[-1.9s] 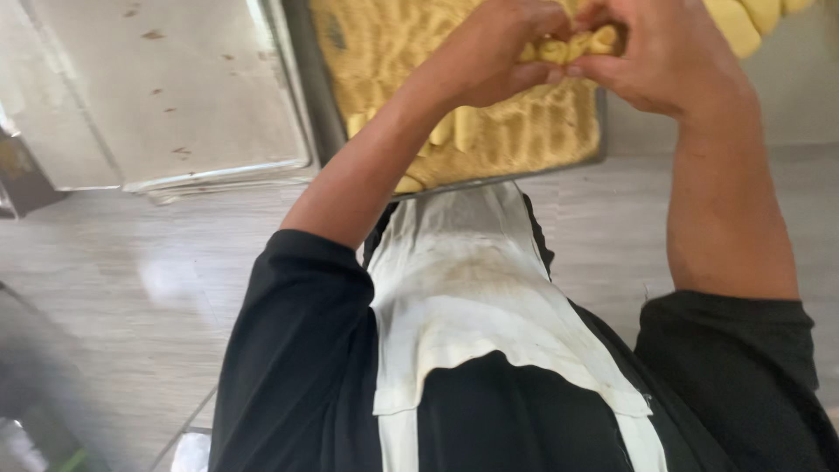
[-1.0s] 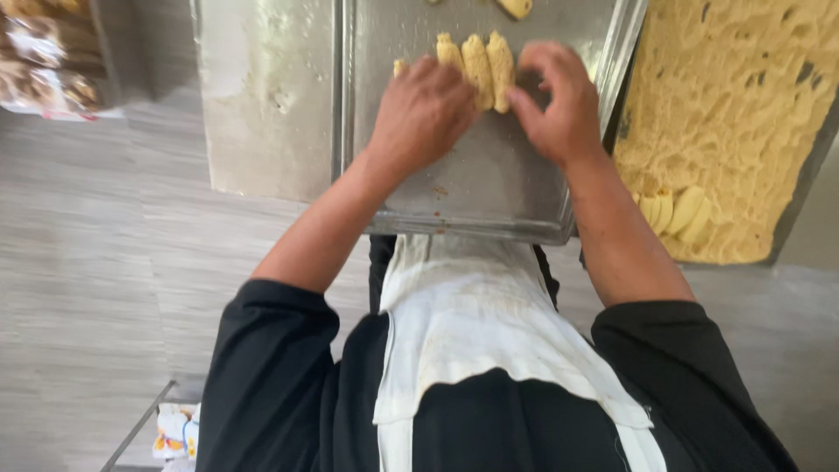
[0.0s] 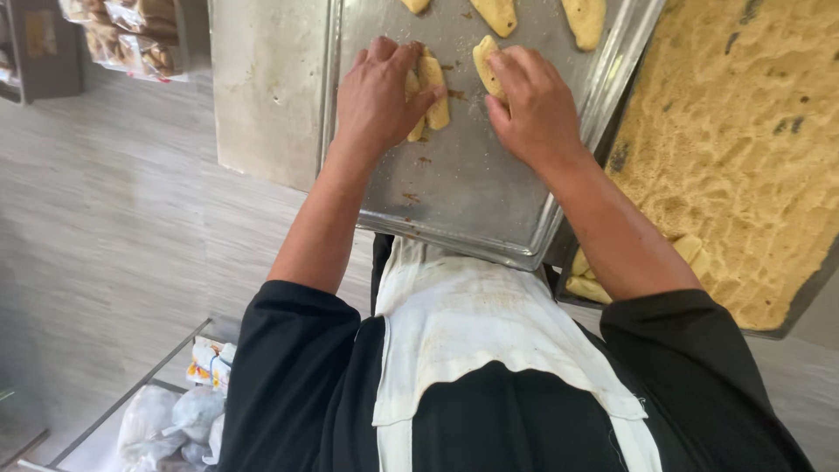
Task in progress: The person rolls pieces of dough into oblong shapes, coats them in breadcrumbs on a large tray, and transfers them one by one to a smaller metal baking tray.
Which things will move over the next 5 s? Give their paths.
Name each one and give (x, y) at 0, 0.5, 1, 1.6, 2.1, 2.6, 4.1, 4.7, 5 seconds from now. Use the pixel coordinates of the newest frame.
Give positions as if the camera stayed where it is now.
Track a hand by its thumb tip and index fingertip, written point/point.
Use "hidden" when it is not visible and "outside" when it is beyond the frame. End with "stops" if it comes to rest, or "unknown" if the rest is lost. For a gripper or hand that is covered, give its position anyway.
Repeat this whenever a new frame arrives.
oblong dough piece: (490, 68) (672, 78) stops
oblong dough piece: (434, 89) (476, 99) (568, 69) (599, 82) (558, 23) stops
oblong dough piece: (414, 108) (462, 129) (502, 70) (576, 48) stops
oblong dough piece: (425, 120) (446, 155) (488, 94) (570, 129) (557, 53) stops
oblong dough piece: hidden hidden hidden hidden hidden hidden (648, 77) (684, 80) (684, 80)
oblong dough piece: hidden hidden hidden hidden hidden hidden (601, 94) (641, 65) (644, 77)
oblong dough piece: hidden hidden hidden hidden hidden hidden (505, 88) (570, 119) (563, 108)
oblong dough piece: hidden hidden hidden hidden hidden hidden (454, 95) (541, 141) (539, 128)
left hand: (438, 94)/(415, 42) (471, 121)/(455, 90) (493, 76)/(480, 31) (524, 123)/(522, 114) (607, 140)/(621, 120) (687, 204)/(706, 165) (526, 138)/(539, 115) (554, 124)/(552, 100) (547, 113)/(549, 91)
right hand: (491, 101)/(493, 60) (485, 131)/(502, 84) (558, 104)/(570, 64) (589, 127)/(609, 83) (769, 174)/(792, 144) (705, 211)/(714, 173) (586, 93)/(608, 93) (585, 103)/(592, 83) (555, 132)/(564, 94)

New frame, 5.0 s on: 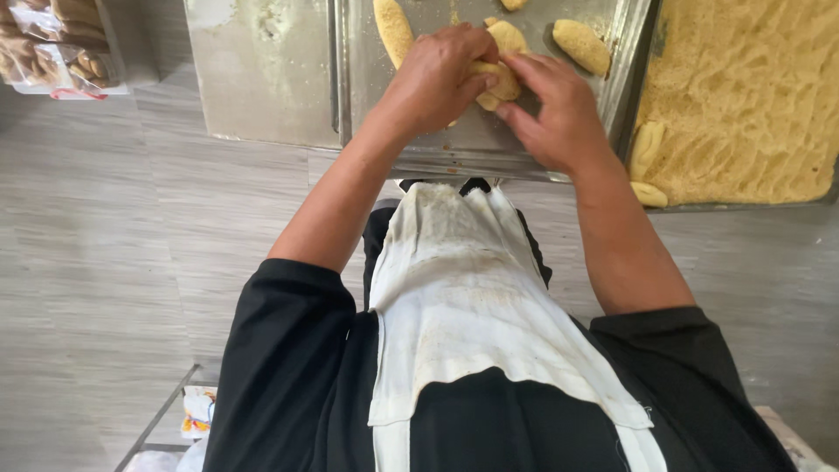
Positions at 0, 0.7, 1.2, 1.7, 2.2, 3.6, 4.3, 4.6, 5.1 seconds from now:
metal baking tray: (485, 72) (485, 72) (485, 72) (485, 72) (485, 72) outside outside hidden hidden
oblong dough piece: (393, 29) (393, 29) (393, 29) (426, 72) (457, 26) (457, 26) (457, 26) (457, 26) hidden
oblong dough piece: (507, 38) (507, 38) (507, 38) (536, 69) (546, 28) (546, 28) (546, 28) (546, 28) hidden
oblong dough piece: (497, 79) (560, 92) (609, 98) (609, 98) (609, 98) (609, 98) (609, 98) (609, 98) hidden
oblong dough piece: (486, 101) (486, 109) (510, 117) (490, 118) (499, 95) (464, 88) (464, 88) (464, 88) hidden
oblong dough piece: hidden hidden (442, 137) (448, 116) (448, 116) (448, 116) (448, 116) (448, 116) hidden
left hand: (492, 83)/(491, 58) (462, 96)/(476, 73) (427, 121)/(443, 116) (402, 92)/(440, 59) (440, 114)/(452, 70) (346, 78)/(360, 97) outside outside unknown
right hand: (504, 104)/(507, 59) (552, 110)/(575, 70) (515, 143)/(527, 109) (532, 90)/(552, 60) (503, 127)/(509, 82) (629, 108)/(627, 82) outside outside outside

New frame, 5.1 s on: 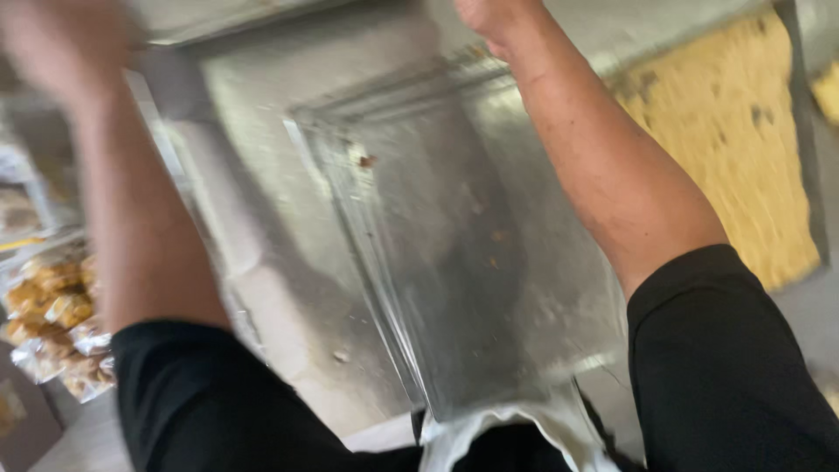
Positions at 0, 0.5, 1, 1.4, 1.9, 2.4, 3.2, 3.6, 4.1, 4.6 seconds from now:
oblong dough piece: outside outside (538, 284) (498, 252) (390, 213) (275, 170) (267, 135) stops
oblong dough piece: outside outside (557, 310) (590, 221) (355, 212) (282, 146) (295, 102) stops
left hand: (85, 12)/(89, 12) (266, 145)/(257, 133) (533, 286)/(525, 266) (493, 254)/(478, 235) unknown
right hand: outside (742, 228)/(746, 214) (563, 316)/(550, 306) (573, 220)/(576, 201) (398, 185)/(390, 169) (332, 172)/(310, 129) (679, 40)/outside unknown

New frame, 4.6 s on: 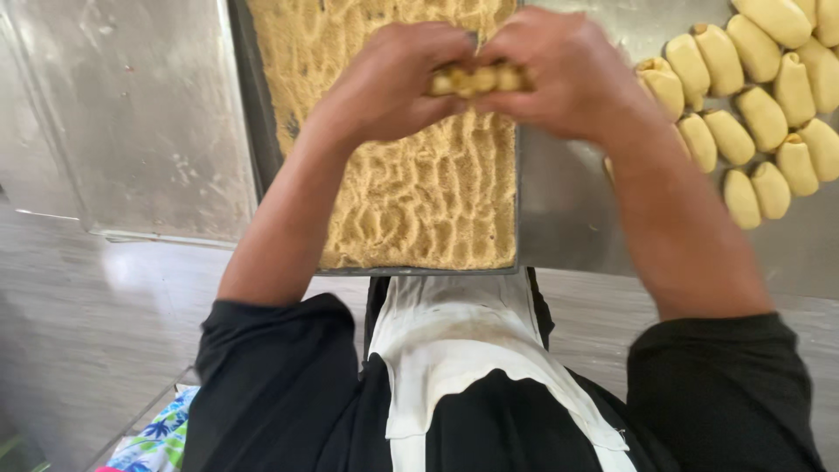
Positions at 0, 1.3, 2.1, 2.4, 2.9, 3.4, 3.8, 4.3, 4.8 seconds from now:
oblong dough piece: hidden (541, 84) outside (290, 6) stops
oblong dough piece: hidden (500, 90) (166, 85) (196, 67) (215, 106) stops
oblong dough piece: hidden (484, 81) (210, 97) (231, 84) (215, 63) (166, 88) stops
oblong dough piece: hidden hidden (604, 142) (604, 142) (604, 142) (558, 106) (537, 130) (466, 142) (315, 85)
oblong dough piece: hidden hidden (579, 135) (579, 135) (579, 135) (547, 130) (519, 125) (394, 150) (254, 167)
oblong dough piece: hidden hidden (555, 129) (555, 129) (555, 129) (500, 102) (490, 137) (365, 184) (214, 194)
left hand: (474, 100)/(461, 72) (504, 95)/(509, 67) (181, 82)/(188, 69) (210, 76)/(204, 52) (199, 53)/(171, 16) (405, 107)/(402, 64) (494, 140)/(485, 104) (350, 166)/(359, 150) (205, 168)/(215, 158)
right hand: (488, 106)/(492, 63) (531, 103)/(533, 62) outside (226, 84)/(226, 43) (399, 77)/(405, 41) (498, 113)/(518, 79) (540, 148)/(530, 100) (453, 147)/(454, 120) (307, 98)/(291, 71)

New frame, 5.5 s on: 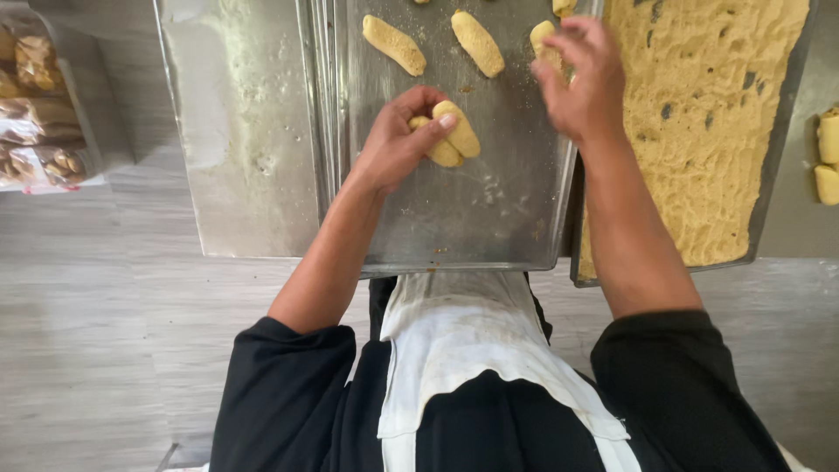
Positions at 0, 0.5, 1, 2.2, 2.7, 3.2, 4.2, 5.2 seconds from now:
oblong dough piece: (456, 128) (482, 112) (466, 118) stops
oblong dough piece: (437, 144) (417, 119) (386, 109) stops
oblong dough piece: hidden hidden hidden hidden hidden (637, 139) (565, 193) (515, 176)
oblong dough piece: hidden hidden hidden hidden hidden hidden (579, 293) (421, 231)
oblong dough piece: hidden hidden hidden hidden hidden hidden (512, 255) (421, 224)
oblong dough piece: hidden hidden hidden hidden hidden hidden (555, 329) (397, 252)
left hand: (453, 116)/(452, 108) (416, 106)/(413, 77) (532, 107)/(529, 66) (756, 142)/(757, 116) (602, 226)/(611, 214) (588, 187)/(619, 155) (482, 209)/(484, 194) (439, 191)/(427, 138)
right hand: (529, 78)/(539, 48) (480, 128)/(491, 95) (612, 147)/(649, 105) (773, 139)/(778, 120) (645, 232)/(643, 221) (641, 185)/(628, 152) (581, 187)/(580, 153) (450, 207)/(452, 178)

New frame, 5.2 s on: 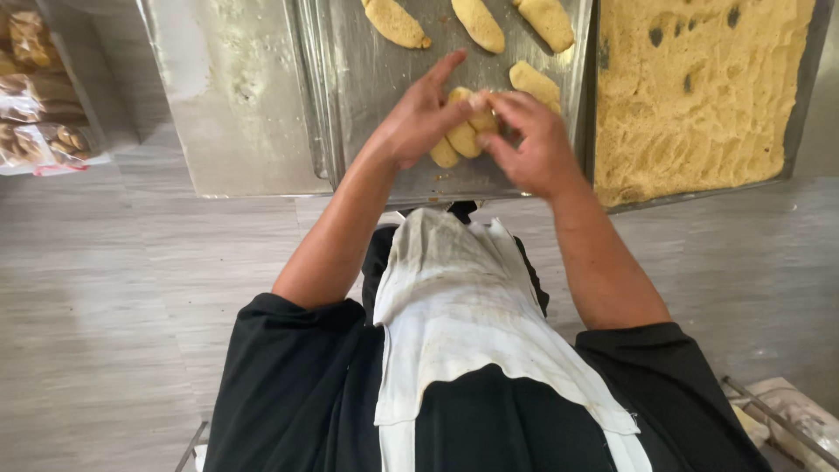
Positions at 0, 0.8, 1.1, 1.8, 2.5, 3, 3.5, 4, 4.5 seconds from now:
oblong dough piece: (477, 113) (498, 108) (479, 104) (627, 96) stops
oblong dough piece: (461, 136) (431, 93) stops
oblong dough piece: (443, 153) (407, 121) (412, 142) (565, 152) stops
bunch of dough pieces: hidden hidden hidden hidden hidden (798, 54) (698, 170) (623, 139) (595, 124)
left hand: (476, 109)/(460, 56) (408, 112)/(384, 81) (417, 129)/(395, 120) (434, 143)/(433, 126) (669, 138)/(667, 116) (644, 177)/(636, 154) (677, 213)/(677, 152) (562, 149)/(591, 137) (598, 138)/(598, 124)
right hand: (488, 126)/(492, 92) (511, 106)/(517, 94) (488, 131)/(492, 94) (673, 124)/(689, 94) unknown

